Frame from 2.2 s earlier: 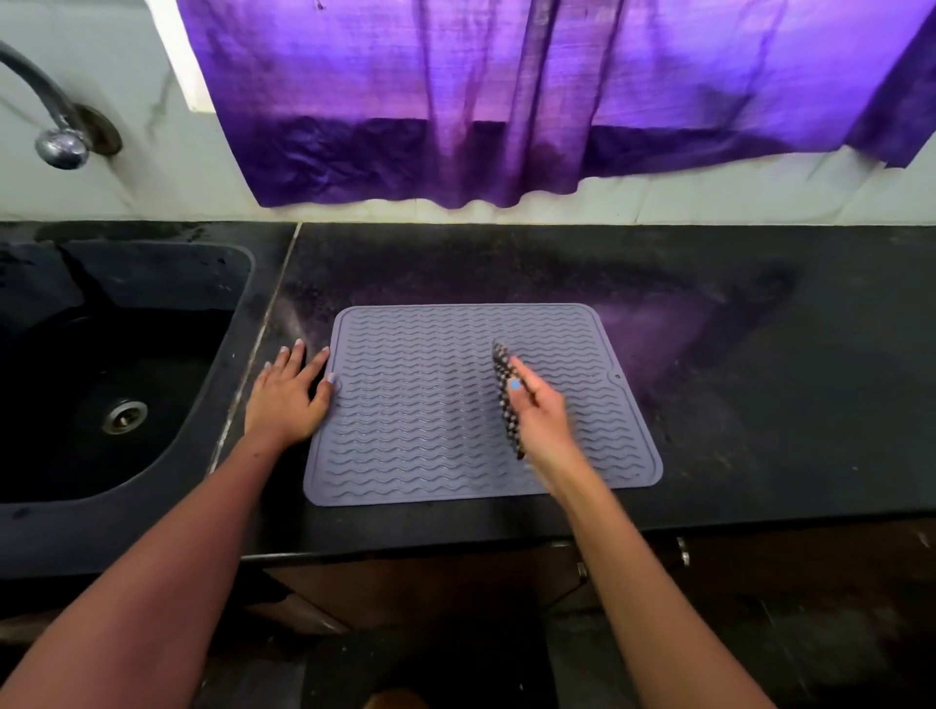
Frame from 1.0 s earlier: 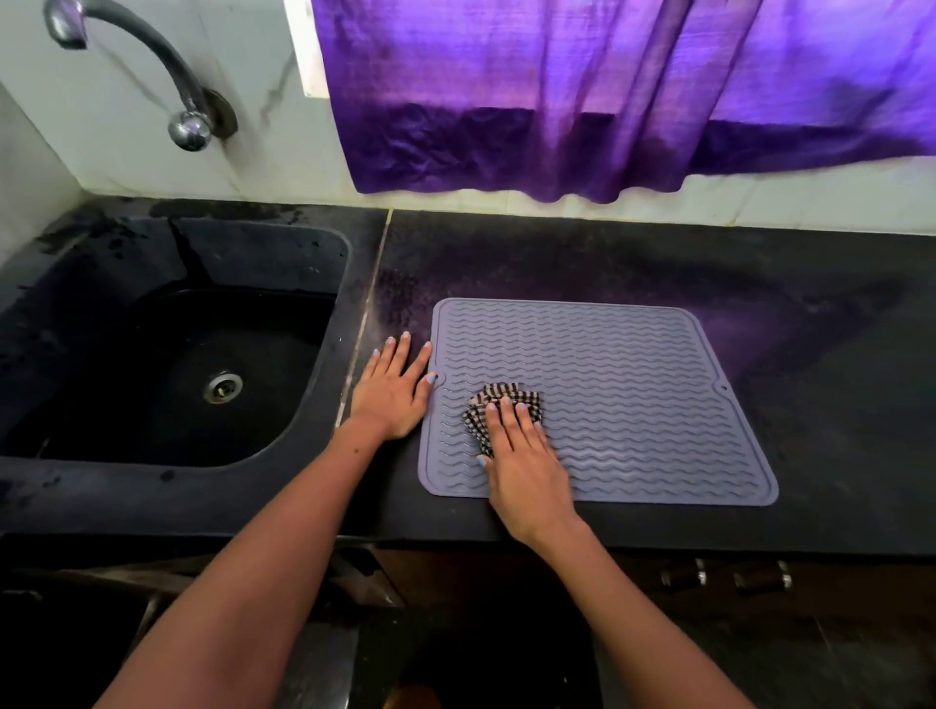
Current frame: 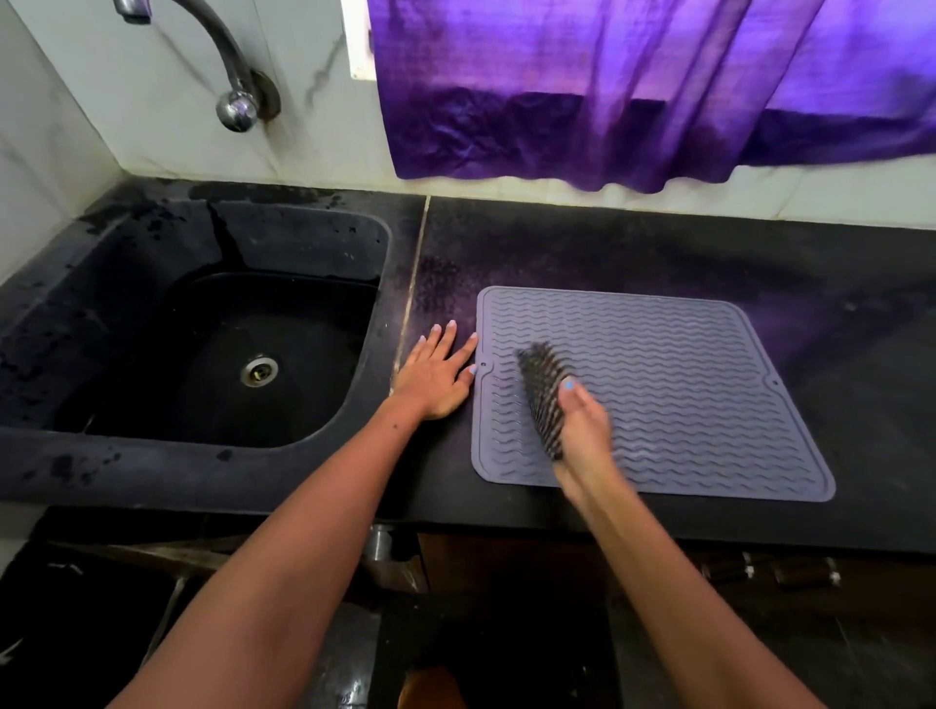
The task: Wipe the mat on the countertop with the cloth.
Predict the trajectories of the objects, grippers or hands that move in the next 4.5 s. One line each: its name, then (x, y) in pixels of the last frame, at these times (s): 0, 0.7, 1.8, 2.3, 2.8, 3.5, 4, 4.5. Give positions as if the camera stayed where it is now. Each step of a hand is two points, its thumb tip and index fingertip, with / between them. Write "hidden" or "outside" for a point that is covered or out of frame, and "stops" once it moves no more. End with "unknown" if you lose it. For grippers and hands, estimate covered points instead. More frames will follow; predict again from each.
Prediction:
black and white checkered cloth: (544, 395) (519, 355) (527, 293) (517, 311) (509, 292) (556, 297) (594, 277) (610, 297)
right hand: (557, 383)/(546, 366) (520, 366)/(518, 337) (525, 307)/(524, 278) (504, 340)/(505, 299) (506, 327)/(498, 280) (548, 329)/(542, 287) (600, 274)/(597, 263) (595, 323)/(598, 286)

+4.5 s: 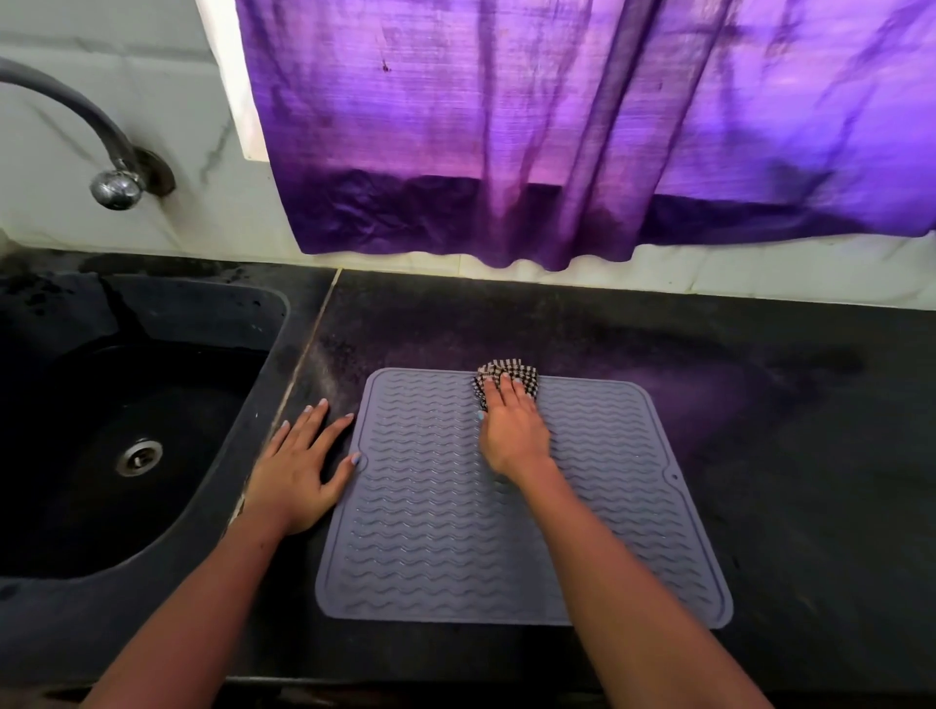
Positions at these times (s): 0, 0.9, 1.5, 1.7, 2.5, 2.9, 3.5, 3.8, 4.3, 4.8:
black and white checkered cloth: (505, 382) (555, 387) (599, 394) (598, 391) (635, 396) (656, 441) (668, 447) (662, 479) (692, 504) (682, 526)
left hand: (351, 455)/(344, 414) (352, 456)/(346, 414) (352, 455)/(346, 412) (352, 455)/(346, 412) (353, 457)/(345, 413) (354, 457)/(345, 415) (354, 457)/(346, 414) (355, 458)/(344, 415) (356, 460)/(345, 418) (342, 472)/(329, 431)
right hand: (488, 410)/(494, 369) (541, 415)/(541, 374) (581, 422)/(586, 378) (585, 420)/(579, 379) (625, 404)/(619, 382) (646, 474)/(646, 424) (678, 461)/(669, 429) (645, 517)/(652, 462) (689, 527)/(684, 476) (664, 563)/(658, 510)

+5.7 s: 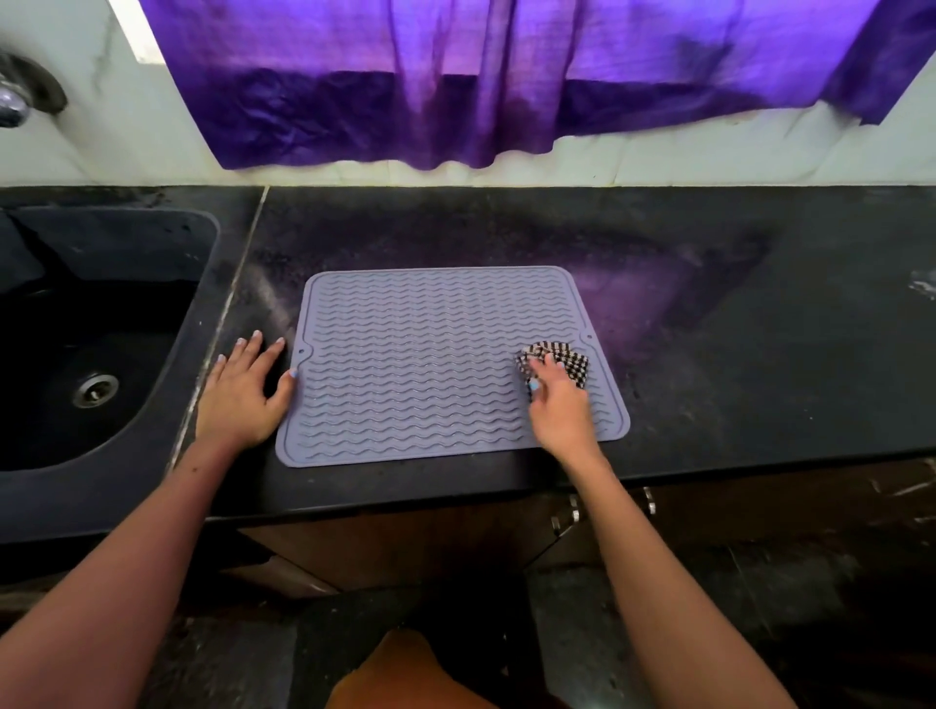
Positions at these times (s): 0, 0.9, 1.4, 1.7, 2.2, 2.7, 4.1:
black and white checkered cloth: (553, 367) (494, 366) (448, 378) (432, 364) (393, 383) (348, 385) (301, 391)
left hand: (293, 371)/(277, 341) (292, 371)/(276, 340) (291, 371)/(276, 341) (290, 370)/(275, 341) (288, 370)/(275, 341) (283, 370)/(274, 341) (259, 362)/(268, 341)
right hand: (539, 386)/(539, 348) (496, 360)/(500, 328) (429, 417)/(422, 366) (424, 372)/(430, 336) (378, 420)/(376, 370) (326, 423)/(341, 369) (291, 439)/(288, 388)

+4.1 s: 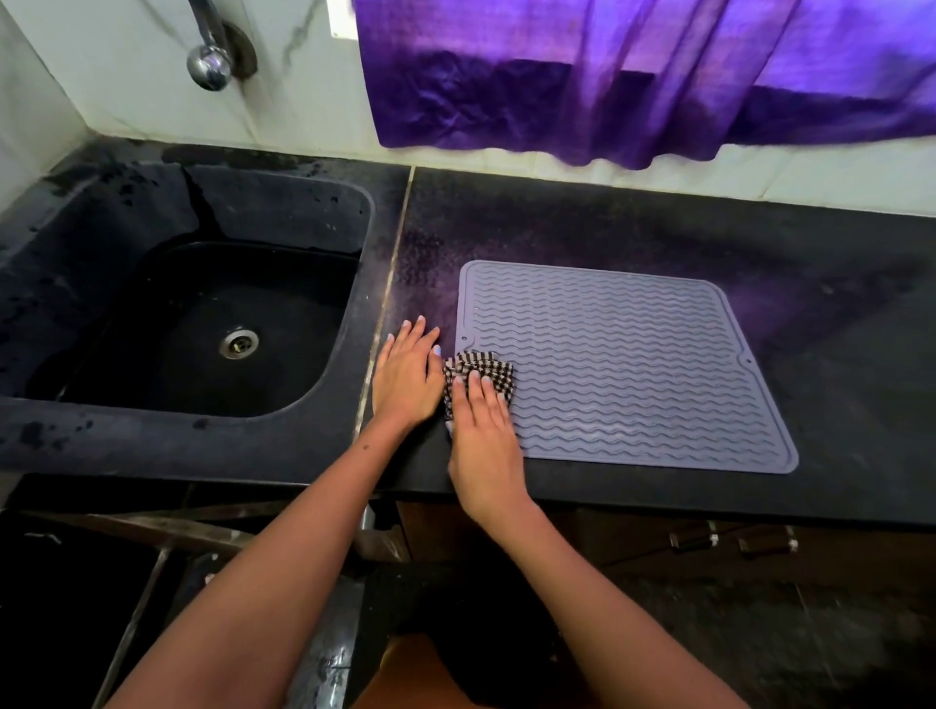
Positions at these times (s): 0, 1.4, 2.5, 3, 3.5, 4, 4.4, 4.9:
black and white checkered cloth: (478, 380) (507, 293) (500, 278) (507, 267) (532, 254) (545, 274) (590, 244) (588, 280)
left hand: (432, 345)/(433, 324) (459, 339)/(443, 303) (460, 333)/(444, 301) (459, 333)/(439, 296) (462, 335)/(432, 297) (465, 336)/(434, 301) (470, 333)/(431, 301) (471, 331)/(433, 302)
right hand: (467, 425)/(464, 375) (498, 312)/(496, 278) (484, 311)/(480, 270) (496, 286)/(496, 250) (539, 252)/(544, 238) (535, 306)/(539, 262) (594, 262)/(603, 235) (579, 305)/(574, 266)

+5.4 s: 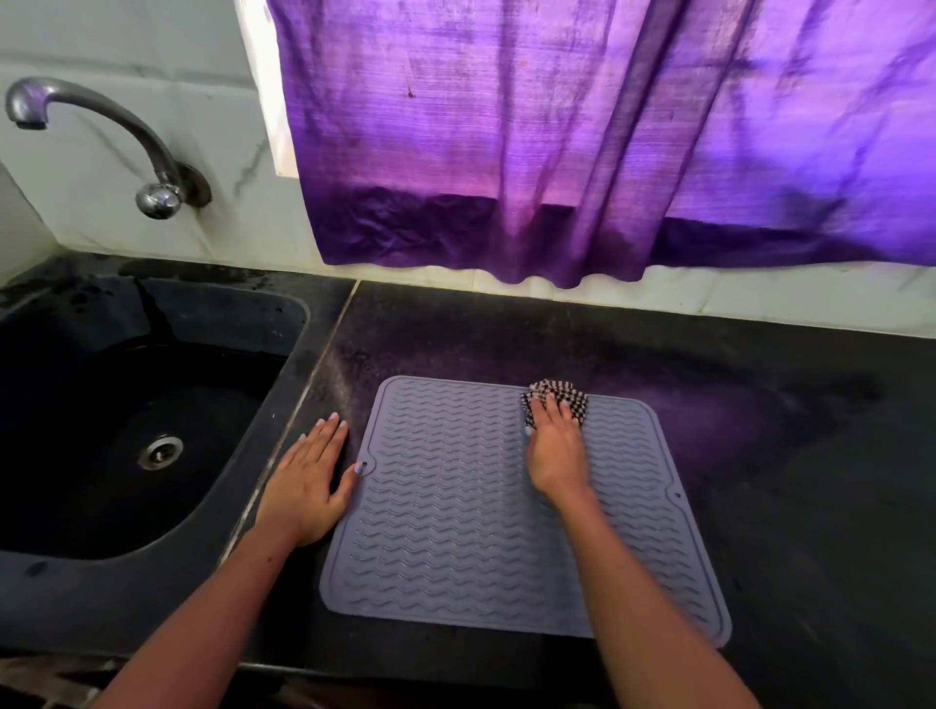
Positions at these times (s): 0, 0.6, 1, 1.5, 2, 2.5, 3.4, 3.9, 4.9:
black and white checkered cloth: (554, 402) (581, 378) (583, 403) (618, 405) (631, 410) (645, 438) (595, 441) (537, 444) (481, 444)
right hand: (536, 426)/(539, 388) (591, 400)/(593, 370) (573, 432)/(567, 389) (618, 432)/(612, 390) (639, 406)/(633, 389) (631, 474)/(636, 426) (574, 468)/(585, 426) (516, 466)/(528, 425) (461, 478)/(472, 431)

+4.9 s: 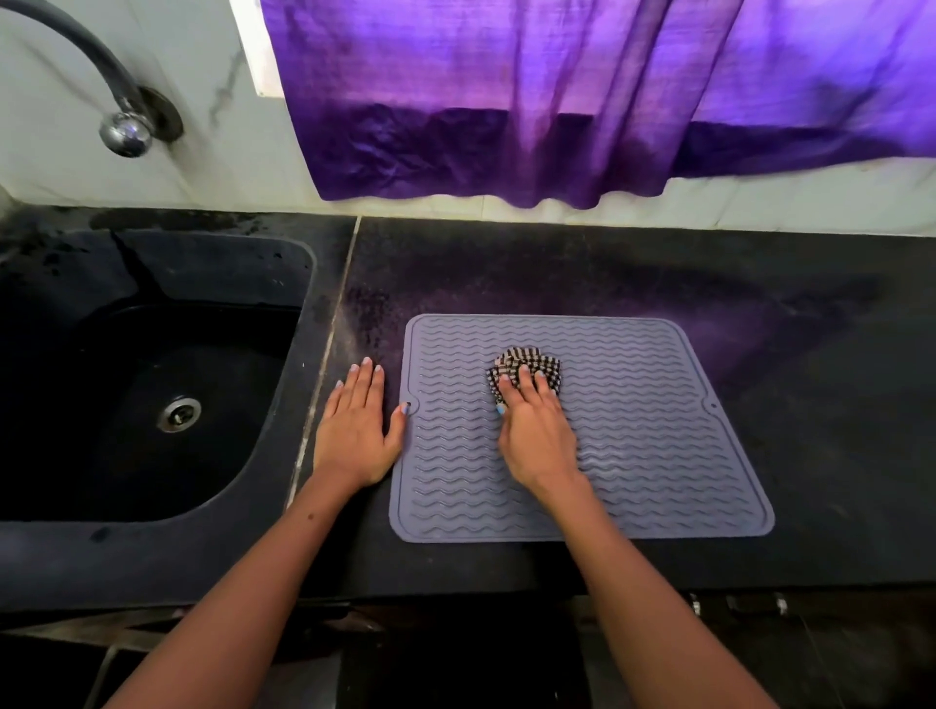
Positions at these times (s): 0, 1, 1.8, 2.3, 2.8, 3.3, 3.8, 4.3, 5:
black and white checkered cloth: (524, 374) (472, 378) (438, 394) (434, 420) (485, 378) (477, 414) (534, 412) (591, 383) (608, 398)
left hand: (402, 407)/(374, 365) (398, 406)/(374, 366) (388, 403)/(374, 364) (388, 402)/(374, 366) (423, 409)/(375, 368) stops
right hand: (507, 409)/(512, 362) (458, 417)/(454, 366) (426, 430)/(414, 389) (433, 473)/(416, 412) (490, 383)/(483, 351) (478, 461)/(456, 405) (521, 451)/(521, 399) (598, 393)/(591, 362) (624, 400)/(616, 372)

